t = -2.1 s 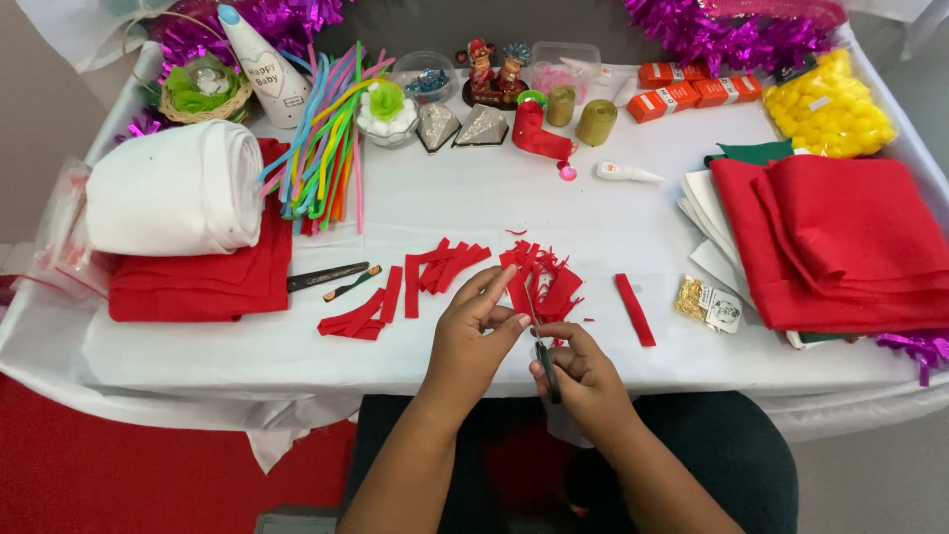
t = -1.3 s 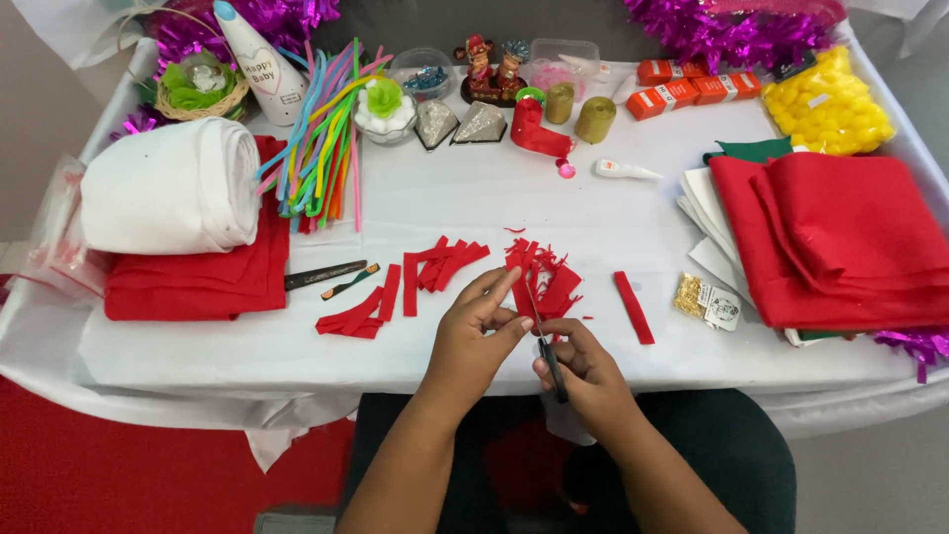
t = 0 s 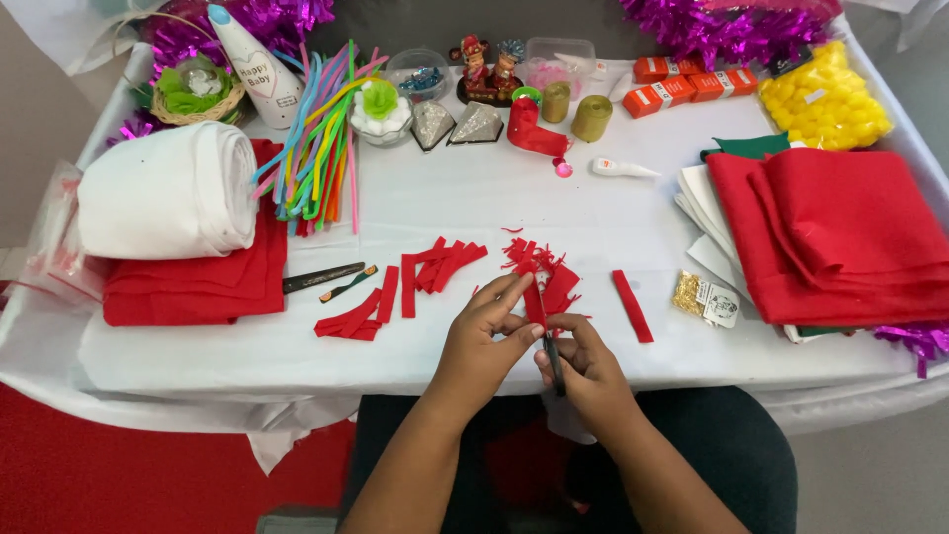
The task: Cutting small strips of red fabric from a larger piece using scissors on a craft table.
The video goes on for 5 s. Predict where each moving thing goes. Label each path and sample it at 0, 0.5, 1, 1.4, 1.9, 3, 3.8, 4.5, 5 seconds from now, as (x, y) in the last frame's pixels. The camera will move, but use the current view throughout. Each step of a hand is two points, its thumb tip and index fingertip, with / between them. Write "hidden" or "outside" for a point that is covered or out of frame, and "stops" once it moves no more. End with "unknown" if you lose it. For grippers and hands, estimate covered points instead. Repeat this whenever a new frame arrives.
black-handled scissors: (549, 341) (553, 336) (551, 341) (550, 340) (573, 327) (538, 352) (540, 345) (555, 335) (554, 329)
narrow red felt strip: (532, 301) (529, 299) (533, 303) (534, 302) (503, 288) (511, 290) (508, 289) (505, 291) hidden
left hand: (538, 328)/(532, 274) (531, 329)/(521, 271) (534, 331)/(526, 271) (536, 330)/(528, 269) (509, 319)/(492, 258) (515, 322)/(499, 261) (513, 320)/(496, 261) (498, 320)/(499, 262) (382, 293)/(395, 248)
right hand: (537, 355)/(538, 330) (539, 345)/(545, 321) (538, 352)/(541, 327) (535, 352)/(539, 326) (559, 336)/(565, 310) (527, 366)/(525, 339) (526, 358)/(529, 334) (542, 342)/(546, 320) (540, 337)/(541, 321)

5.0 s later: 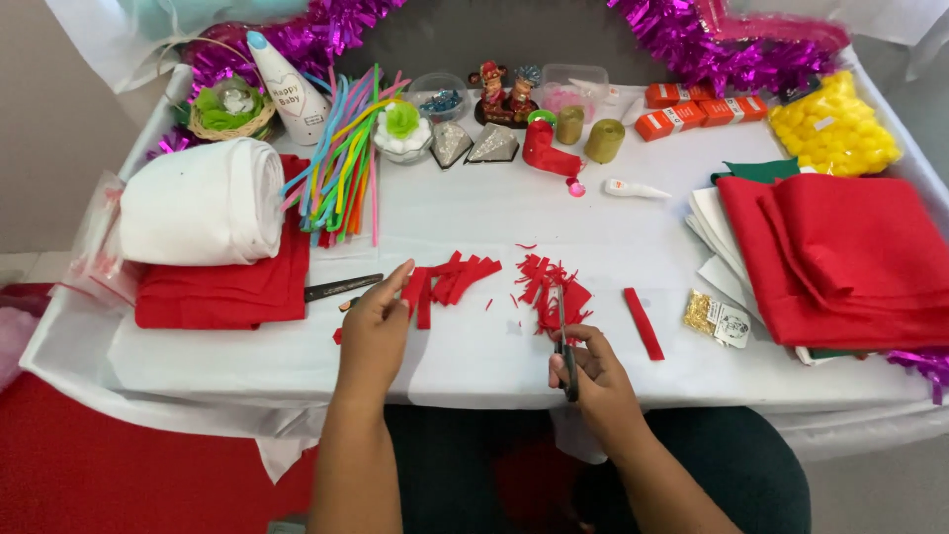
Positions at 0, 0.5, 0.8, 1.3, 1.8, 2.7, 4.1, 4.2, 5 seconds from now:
black-handled scissors: (565, 346) (565, 346) (649, 311) (645, 308) (625, 314) (623, 324) (604, 340) stops
wider red felt piece: (572, 301) (572, 301) (572, 301) (579, 303) (547, 313) (559, 317) (548, 322) (548, 321) (564, 332)
left hand: (400, 306)/(413, 263) (357, 311)/(368, 268) (461, 314)/(468, 291) (565, 311)/(558, 301) (539, 307)/(537, 302) (548, 318)/(546, 316) (531, 334)/(522, 270) (532, 333)/(524, 270) (561, 350)/(556, 288)
right hand: (552, 353)/(552, 338) (553, 354)/(554, 338) (638, 317)/(638, 302) (636, 308)/(636, 298) (610, 319)/(620, 302) (583, 328)/(618, 307) (565, 345)/(592, 329) (572, 341)/(601, 327) (569, 342)/(607, 326)

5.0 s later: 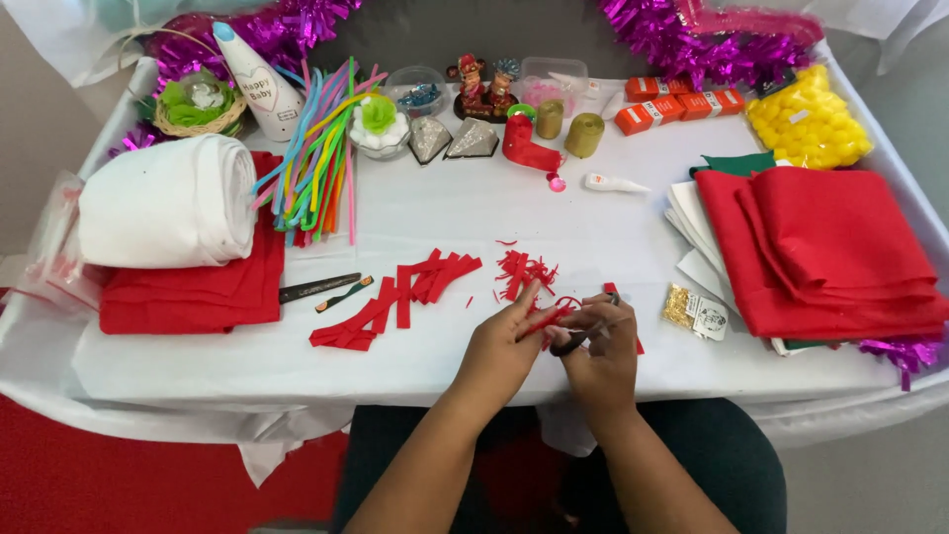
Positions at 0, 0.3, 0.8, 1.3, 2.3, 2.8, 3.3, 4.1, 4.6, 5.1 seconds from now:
black-handled scissors: (589, 326) (586, 326) (592, 324) (585, 320) (578, 291) (591, 299) (588, 300) (589, 308) stops
wider red felt piece: (543, 320) (547, 325) (539, 323) (533, 313) (525, 294) (540, 310) (544, 312) (529, 311) stops
left hand: (541, 339)/(536, 276) (538, 346)/(547, 286) (527, 334)/(534, 305) (506, 306)/(513, 295) (499, 292)/(503, 285) (521, 302)/(526, 297) (524, 305)/(525, 300) (499, 299)/(509, 302) stops
right hand: (549, 331)/(587, 313) (558, 324)/(588, 308) (549, 328)/(587, 309) (560, 329)/(583, 311) (552, 313)/(573, 276) (555, 315)/(584, 285) (555, 315)/(581, 282) (556, 313)/(585, 292) (548, 316)/(575, 295) (554, 316)/(581, 288)

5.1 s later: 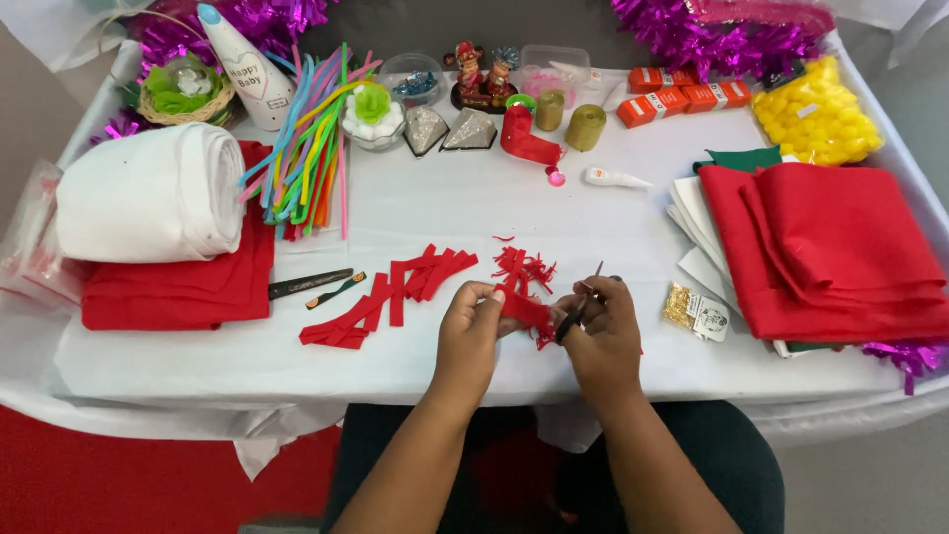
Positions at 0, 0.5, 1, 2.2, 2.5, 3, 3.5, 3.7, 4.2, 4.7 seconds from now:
black-handled scissors: (581, 307) (586, 302) (574, 315) (574, 309) (576, 306) (572, 308) (536, 338) (527, 342) (527, 344) (533, 348)
wider red felt piece: (525, 310) (520, 294) (540, 304) (527, 322) (526, 323) (530, 315) (479, 273) (481, 275) (484, 271) (502, 281)
left hand: (498, 296)/(507, 297) (495, 291)/(500, 288) (539, 310)/(539, 299) (508, 302)/(515, 290) (509, 301)/(514, 282) (527, 311)/(531, 290) (481, 297)/(475, 256) (485, 299)/(477, 257) (493, 307)/(483, 257) (505, 315)/(495, 260)
right hand: (552, 315)/(581, 288) (558, 308)/(587, 285) (539, 319)/(570, 296) (540, 330)/(561, 297) (538, 325)/(562, 293) (534, 323)/(563, 290) (508, 359)/(514, 321) (508, 367)/(513, 335) (503, 367)/(512, 343) (509, 368)/(518, 352)

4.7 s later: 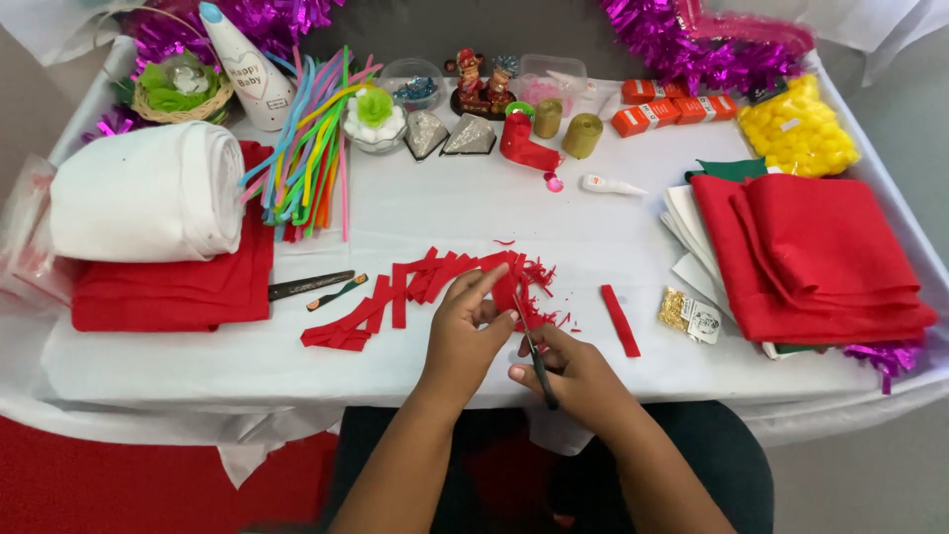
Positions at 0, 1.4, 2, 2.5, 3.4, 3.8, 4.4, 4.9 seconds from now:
black-handled scissors: (534, 352) (534, 359) (535, 359) (538, 357) (543, 354) (545, 353) (549, 350) (557, 347)
wider red felt piece: (506, 286) (506, 294) (509, 296) (515, 298) (524, 305) (526, 308) (532, 313) (538, 318)
left hand: (508, 320)/(498, 265) (507, 318)/(504, 268) (510, 324)/(505, 265) (516, 327)/(511, 265) (525, 335)/(521, 271) (527, 339)/(524, 274) (533, 343)/(531, 279) (535, 347)/(535, 287)
right hand: (512, 371)/(518, 356) (512, 377)/(521, 365) (511, 380)/(521, 364) (514, 373)/(522, 361) (517, 366)/(529, 356) (518, 364)/(532, 355) (525, 361)/(535, 350) (530, 354)/(542, 347)

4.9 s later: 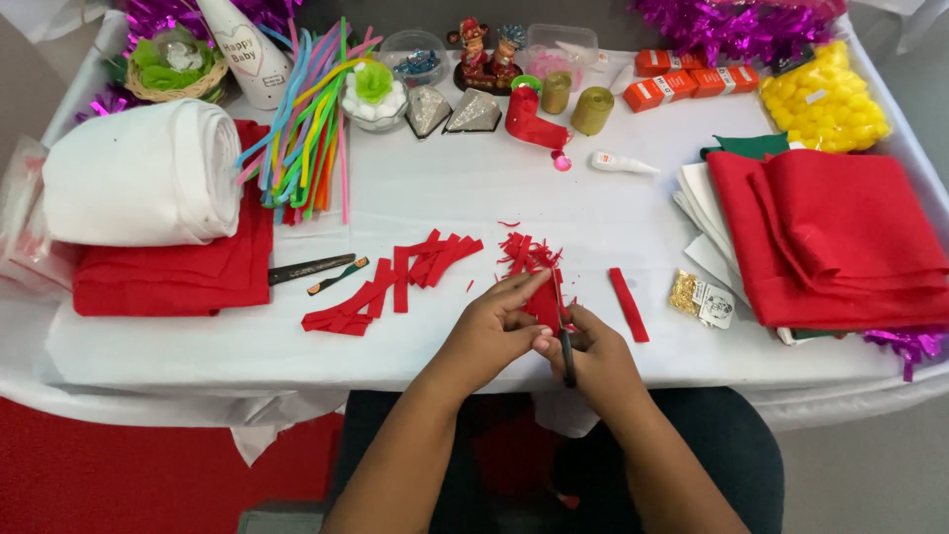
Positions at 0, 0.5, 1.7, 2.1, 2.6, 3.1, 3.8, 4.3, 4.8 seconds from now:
black-handled scissors: (564, 332) (563, 333) (592, 321) (599, 316) (617, 313) (600, 316) (546, 333) (534, 343) (535, 340)
wider red felt piece: (544, 303) (544, 303) (548, 328) (545, 312) (559, 298) (512, 280) (500, 264) stops
left hand: (541, 333)/(542, 271) (544, 335)/(544, 272) (547, 349)/(554, 322) (522, 301)/(522, 279) (552, 306)/(552, 282) (502, 290)/(516, 248) (496, 284)/(491, 248) (505, 291)/(502, 247) (508, 294)/(503, 247)
right hand: (536, 339)/(548, 332) (534, 341)/(544, 334) (550, 343)/(577, 299) (556, 334)/(589, 295) (563, 319)/(607, 292) (555, 341)/(575, 283) (529, 353)/(539, 311) (515, 357)/(513, 323) (519, 355)/(516, 321)

